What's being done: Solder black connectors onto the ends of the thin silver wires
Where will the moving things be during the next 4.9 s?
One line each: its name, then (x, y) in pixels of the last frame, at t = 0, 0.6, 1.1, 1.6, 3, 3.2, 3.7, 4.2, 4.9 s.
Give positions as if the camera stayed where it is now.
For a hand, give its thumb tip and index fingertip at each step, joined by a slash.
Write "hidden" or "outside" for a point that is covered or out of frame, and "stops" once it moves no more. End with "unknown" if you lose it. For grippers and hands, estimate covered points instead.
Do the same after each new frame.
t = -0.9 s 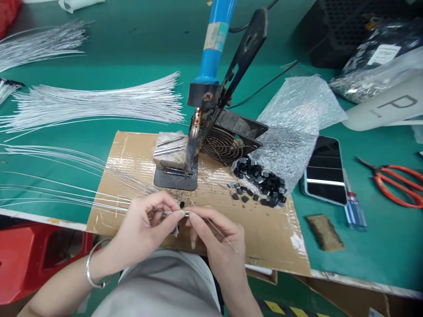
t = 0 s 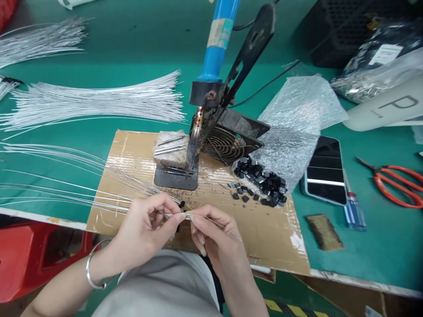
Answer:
bunch of thin silver wires with black connectors: (109, 203) (110, 203) (110, 203) (110, 203) (109, 202) (109, 201) (110, 198) (112, 196) (114, 194)
short piece of solder wire: (223, 231) (222, 231) (223, 232) (223, 227) (270, 230) (269, 231) (248, 225) (225, 223) (228, 230)
small black connector: (235, 196) (235, 196) (235, 196) (235, 196) (235, 195) (233, 196) (209, 201) (186, 197) (189, 195)
left hand: (181, 213)/(178, 223) (181, 210)/(180, 219) (182, 206)/(178, 215) (182, 209)/(179, 220) (177, 203)/(177, 208) (176, 202)/(176, 207) (176, 199)/(174, 206) (179, 197)/(179, 205) (181, 194)/(179, 201)
right hand: (193, 215)/(190, 222) (194, 211)/(189, 215) (192, 213)/(188, 213) (193, 212)/(190, 218) (234, 192)/(236, 195) (232, 194)/(236, 199) (210, 196)/(211, 197) (189, 195)/(186, 196) (210, 195)/(191, 186)

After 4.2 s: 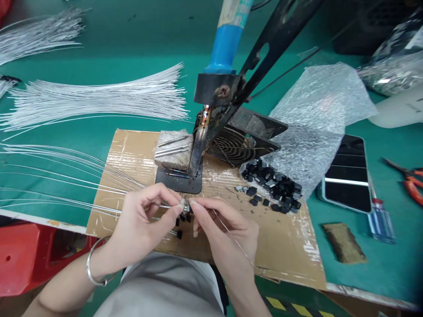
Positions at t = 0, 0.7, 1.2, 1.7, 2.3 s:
bunch of thin silver wires with black connectors: (108, 204) (110, 202) (111, 200) (113, 198) (113, 196)
short piece of solder wire: (233, 237) (236, 244) (229, 234) (232, 223) (233, 218)
small black connector: (189, 207) (192, 204) (192, 192) (191, 184) (192, 180)
left hand: (181, 205)/(181, 213) (183, 201)/(181, 209) (182, 193)/(182, 199) (182, 186)/(182, 191) (182, 182)/(183, 188)
right hand: (192, 202)/(189, 204) (216, 203)/(194, 191) (211, 209)/(214, 221) (208, 196)/(210, 210) (208, 193)/(212, 206)

